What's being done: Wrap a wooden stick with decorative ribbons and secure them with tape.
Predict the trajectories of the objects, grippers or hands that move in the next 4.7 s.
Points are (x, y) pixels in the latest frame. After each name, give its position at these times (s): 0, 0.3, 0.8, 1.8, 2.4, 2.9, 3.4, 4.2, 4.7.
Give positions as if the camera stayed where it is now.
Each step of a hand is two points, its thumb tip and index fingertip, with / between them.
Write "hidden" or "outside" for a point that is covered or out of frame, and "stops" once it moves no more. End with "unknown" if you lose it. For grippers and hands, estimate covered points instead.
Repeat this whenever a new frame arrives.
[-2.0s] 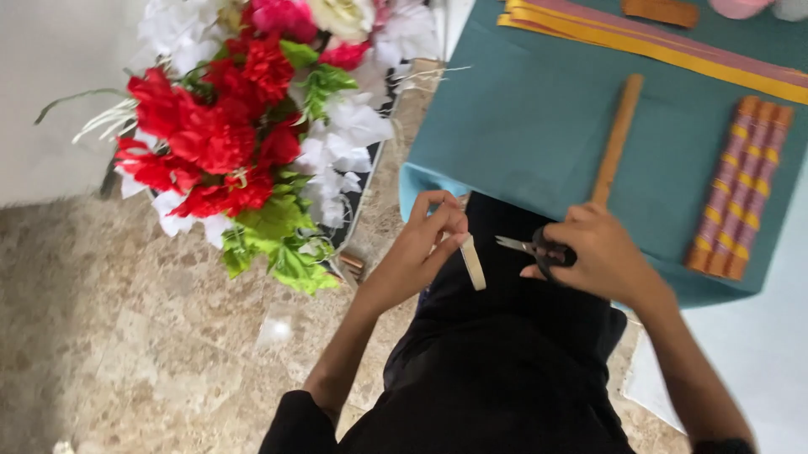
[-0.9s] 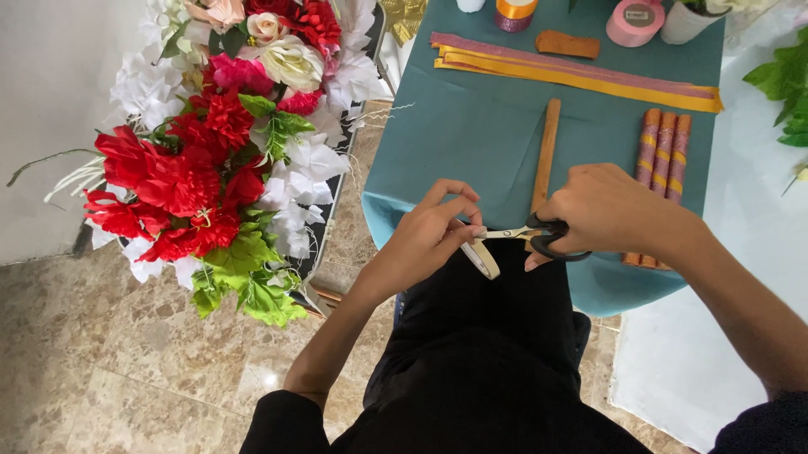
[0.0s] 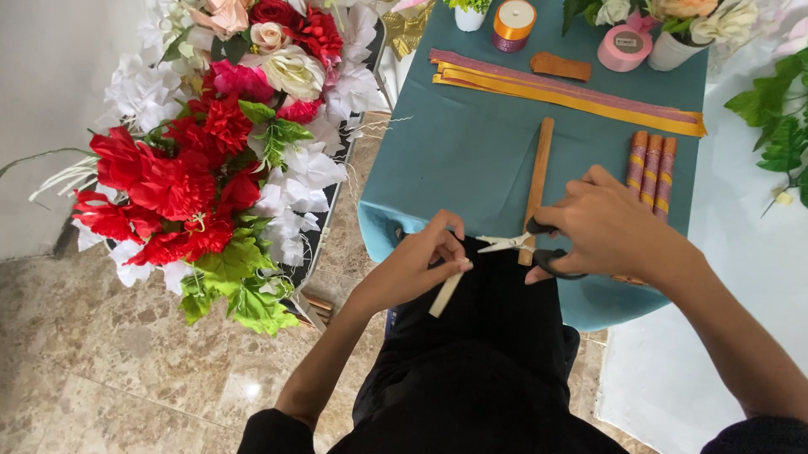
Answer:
black-handled scissors: (525, 243) (507, 267) (495, 278) (389, 242) (368, 241) (383, 254) (466, 264) (508, 237) (538, 228)
thin roll of cream tape: (446, 291) (426, 262) (416, 288) hidden (384, 308) (394, 306) (438, 281) (457, 251) (463, 229)
left hand: (471, 265)/(462, 242) (461, 266)/(462, 251) (430, 259)/(438, 259) (381, 298)/(378, 280) (385, 310)/(385, 306) (393, 308)/(392, 303) (435, 272)/(433, 271) (469, 226)/(467, 218) (477, 204)/(473, 204)
right hand: (527, 282)/(546, 234) (516, 303)/(534, 262) (510, 303)/(520, 280) (363, 259)/(369, 257) (339, 250)/(350, 250) (363, 258)/(381, 271) (439, 276)/(440, 263) (471, 234)/(481, 233) (538, 245)/(549, 234)

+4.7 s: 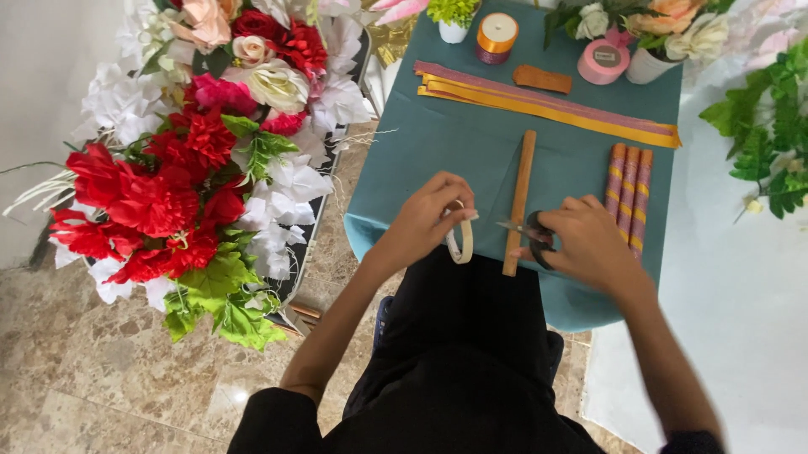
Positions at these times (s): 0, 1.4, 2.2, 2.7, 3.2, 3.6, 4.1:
black-handled scissors: (534, 235) (515, 226) (515, 227) (524, 198) (446, 252) (388, 248) (350, 232)
thin roll of cream tape: (460, 237) (455, 245) (461, 245) (455, 247) (416, 284) (377, 318) (377, 321)
left hand: (474, 212)/(470, 212) (469, 213)/(467, 216) (459, 205)/(462, 207) (456, 243)/(447, 217) (418, 275)/(412, 248) (376, 304)/(369, 286) (376, 320)/(371, 311)
right hand: (533, 252)/(545, 241) (525, 240)/(547, 240) (522, 243)/(531, 231) (491, 216)/(502, 196) (419, 264)/(425, 256) (368, 260)/(376, 262) (325, 235)/(334, 235)

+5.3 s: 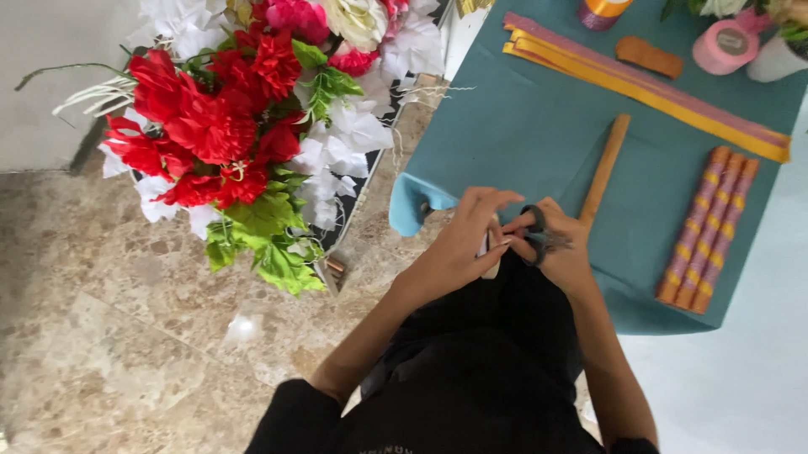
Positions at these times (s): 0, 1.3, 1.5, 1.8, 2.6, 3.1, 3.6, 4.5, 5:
black-handled scissors: (539, 236) (607, 238) (606, 235) (635, 240) (593, 238) (592, 238) (585, 250) (572, 265) (571, 272)
thin roll of cream tape: (490, 252) (538, 238) (537, 236) (540, 236) (533, 245) (532, 245) (532, 270) (506, 293) (508, 298)
left hand: (507, 245)/(520, 196) (559, 224)/(561, 216) (555, 220)/(557, 214) (550, 219)/(558, 209) (552, 226)/(556, 212) (552, 229)/(557, 209) (544, 249)/(549, 237) (524, 276)/(529, 252) (528, 283)/(531, 264)
right hand: (499, 239)/(507, 228) (579, 215)/(574, 222) (573, 219)/(581, 207) (598, 242)/(614, 237) (565, 262)/(624, 265) (571, 259)/(627, 263) (590, 263)/(624, 272) (592, 276)/(617, 285) (587, 279)/(619, 285)

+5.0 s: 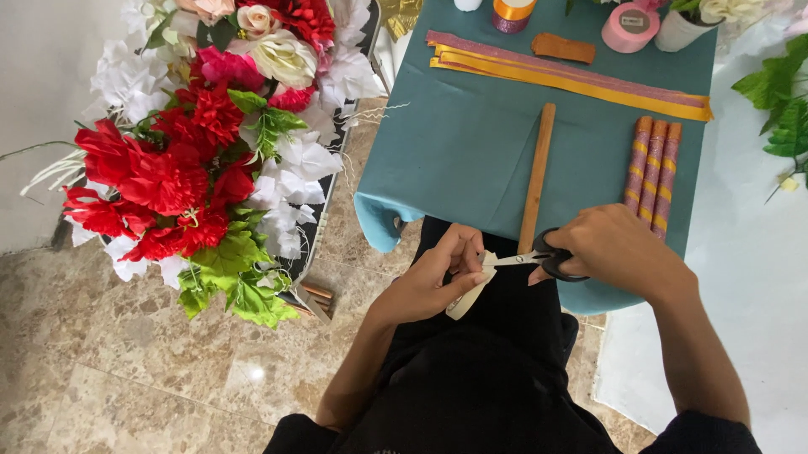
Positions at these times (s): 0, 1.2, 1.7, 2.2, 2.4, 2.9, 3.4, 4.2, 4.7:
black-handled scissors: (535, 257) (491, 290) (489, 298) (493, 302) (478, 301) (447, 264) (446, 266) (359, 238) (357, 238)
thin roll of cream tape: (468, 293) (430, 307) (418, 313) (416, 295) (394, 294) (404, 305) (410, 298) (383, 307) (370, 300)
left hand: (484, 274)/(484, 256) (448, 285)/(453, 281) (447, 291)/(450, 291) (418, 269)/(426, 263) (404, 264)/(415, 255) (416, 274)/(427, 271) (413, 270)/(427, 266) (378, 302)/(372, 300) (368, 293)/(363, 297)
right hand: (551, 262)/(580, 262) (507, 292)/(520, 273) (493, 331)/(533, 296) (502, 331)/(534, 303) (474, 326)/(493, 299) (425, 278)/(430, 268) (424, 274)/(429, 269) (332, 243)/(339, 243) (330, 244)/(339, 245)

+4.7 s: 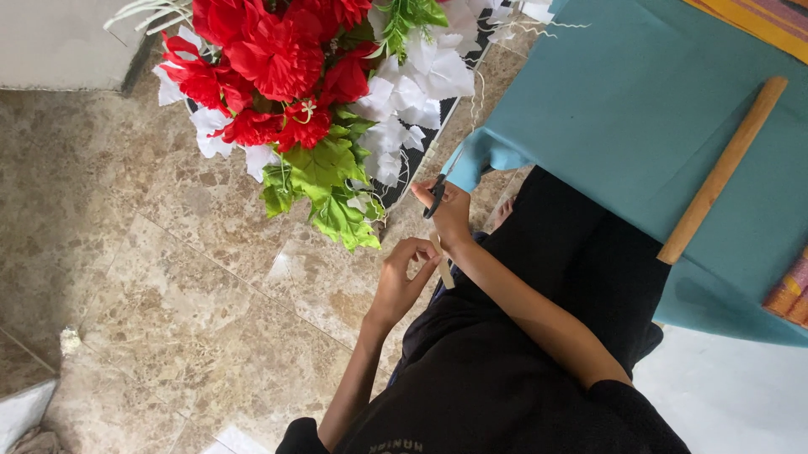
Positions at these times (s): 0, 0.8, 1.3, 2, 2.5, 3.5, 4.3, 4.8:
black-handled scissors: (439, 187) (555, 251) (596, 259) stops
thin roll of cream tape: (442, 264) (505, 253) (549, 261) (560, 265) (555, 261) (547, 279) (548, 280) (552, 271)
left hand: (441, 256)/(435, 258) (513, 254)/(502, 240) (557, 256)/(554, 239) (566, 260)/(560, 234) (565, 256)/(558, 230) (559, 259)/(557, 232) (564, 257)/(556, 231) (576, 245)/(571, 235)
right hand: (408, 185)/(416, 188) (538, 277)/(577, 266) (580, 298)/(639, 280) (602, 279)/(643, 271) (619, 258)/(647, 267) (607, 265)/(650, 262) (581, 274)/(641, 251) (585, 271)/(642, 246)

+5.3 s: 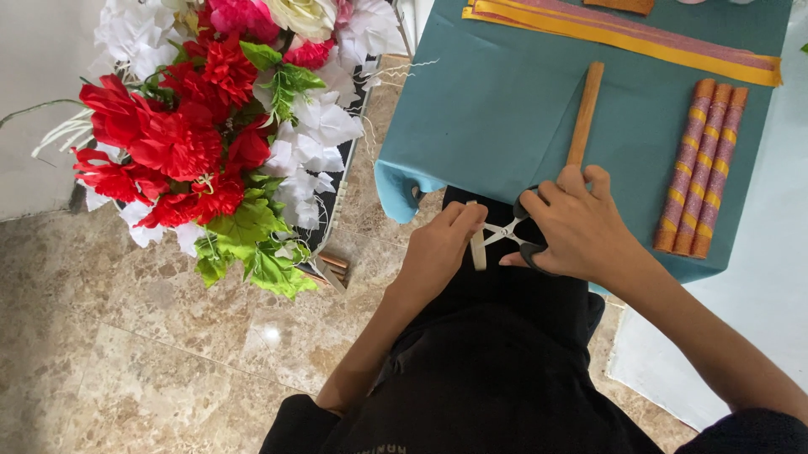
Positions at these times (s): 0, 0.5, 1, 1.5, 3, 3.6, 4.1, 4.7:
black-handled scissors: (513, 231) (534, 229) (532, 227) (524, 230) (550, 219) stops
thin roll of cream tape: (477, 241) (472, 243) (477, 246) (473, 259) (509, 249) (512, 253) (509, 251) (506, 263)
left hand: (479, 225)/(487, 218) (471, 222)/(480, 221) (469, 215)/(472, 228) (472, 220)/(479, 225) (518, 208)/(518, 216) stops
right hand: (502, 259)/(537, 215) (522, 269)/(567, 228) (521, 263)/(583, 232) (511, 264)/(572, 230) (547, 248)/(598, 214) (539, 258)/(593, 211) (539, 256)/(604, 223) (543, 251)/(597, 214)

